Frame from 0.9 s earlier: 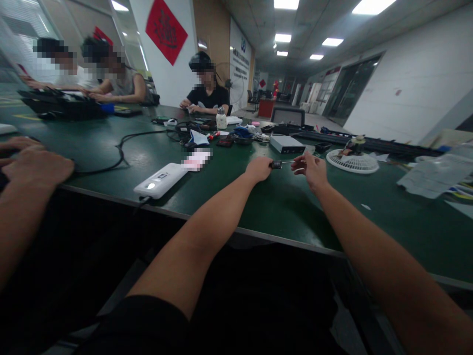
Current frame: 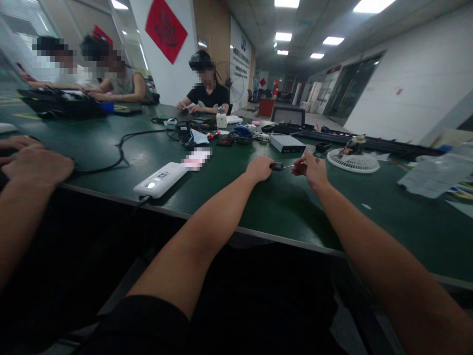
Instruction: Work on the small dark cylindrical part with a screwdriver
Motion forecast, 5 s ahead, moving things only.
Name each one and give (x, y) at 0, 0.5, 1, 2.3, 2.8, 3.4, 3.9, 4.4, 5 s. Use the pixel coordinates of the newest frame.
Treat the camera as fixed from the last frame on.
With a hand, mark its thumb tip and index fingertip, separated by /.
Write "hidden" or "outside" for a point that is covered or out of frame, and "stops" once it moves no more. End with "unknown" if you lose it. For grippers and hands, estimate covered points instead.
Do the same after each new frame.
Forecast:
small thin screwdriver: (296, 165) (297, 166) (293, 167) (304, 160) (301, 162) (298, 162) hidden hidden (294, 166)
tiny dark end piece: hidden (280, 178) (280, 178) (287, 164) (286, 167) (284, 167) hidden hidden hidden
left hand: (270, 169)/(273, 169) (267, 170)/(273, 169) (269, 166)/(272, 162) (275, 167)/(273, 167) (275, 171)/(278, 171) (275, 171)/(279, 171) (274, 172)/(280, 172) (278, 175)/(282, 172) (281, 180)/(279, 178)
right hand: (307, 145)/(298, 162) (307, 147)/(301, 163) (284, 170)/(287, 168) (288, 166)/(299, 160) (287, 168)/(295, 162) (283, 167)/(291, 164) unknown

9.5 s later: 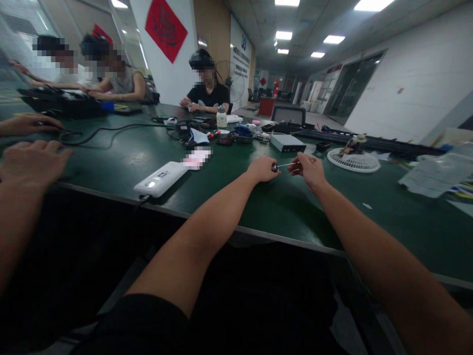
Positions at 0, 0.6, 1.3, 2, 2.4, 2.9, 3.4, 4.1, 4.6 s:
small thin screwdriver: (293, 164) (293, 167) (293, 167) (293, 163) (297, 163) (295, 169) (295, 163) (302, 161) (301, 160)
tiny dark end piece: hidden hidden hidden (289, 183) (289, 183) (289, 183) (284, 176) (286, 169) (287, 170)
left hand: (280, 174)/(275, 171) (280, 174)/(274, 171) (279, 174)/(274, 171) (279, 175)/(274, 172) (277, 173)/(272, 169) (277, 173)/(272, 168) (276, 174)/(273, 169) (281, 176)/(284, 168) (282, 178)/(284, 169)
right hand: (296, 149)/(294, 162) (292, 152)/(291, 164) (294, 151)/(293, 164) (297, 149)/(294, 163) (297, 151)/(294, 160) (288, 182)/(288, 171) (283, 178)/(291, 169) (285, 169)/(296, 163) (287, 170)/(296, 165)

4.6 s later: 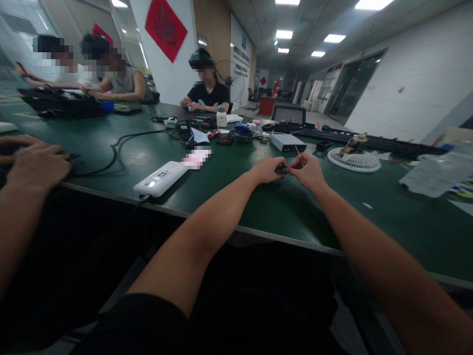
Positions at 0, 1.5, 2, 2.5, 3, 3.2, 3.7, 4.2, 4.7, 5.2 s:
left hand: (282, 177)/(284, 169) (280, 177)/(286, 170) (277, 171)/(280, 164) stops
right hand: (287, 170)/(296, 164) (284, 172)/(297, 163) (291, 156)/(292, 159) (297, 149)/(295, 162) stops

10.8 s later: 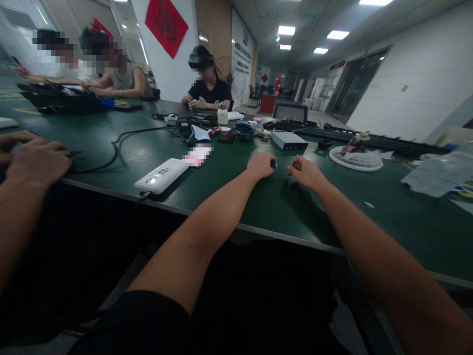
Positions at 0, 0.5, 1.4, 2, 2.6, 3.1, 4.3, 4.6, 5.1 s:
small dark cylindrical part: (273, 164) (274, 164) (278, 167) (281, 169) (280, 166) stops
tiny dark end piece: (290, 181) (287, 178) (288, 172) (287, 169) hidden hidden hidden hidden hidden
left hand: (271, 169)/(275, 163) (272, 169)/(276, 164) (277, 174)/(280, 165) (284, 177)/(286, 169) (280, 172)/(284, 165) (277, 170)/(279, 163) stops
right hand: (289, 168)/(292, 168) (290, 181)/(292, 168) (287, 174)/(298, 163) (289, 169)/(299, 161) (289, 158)/(292, 160) (298, 148)/(293, 160) stops

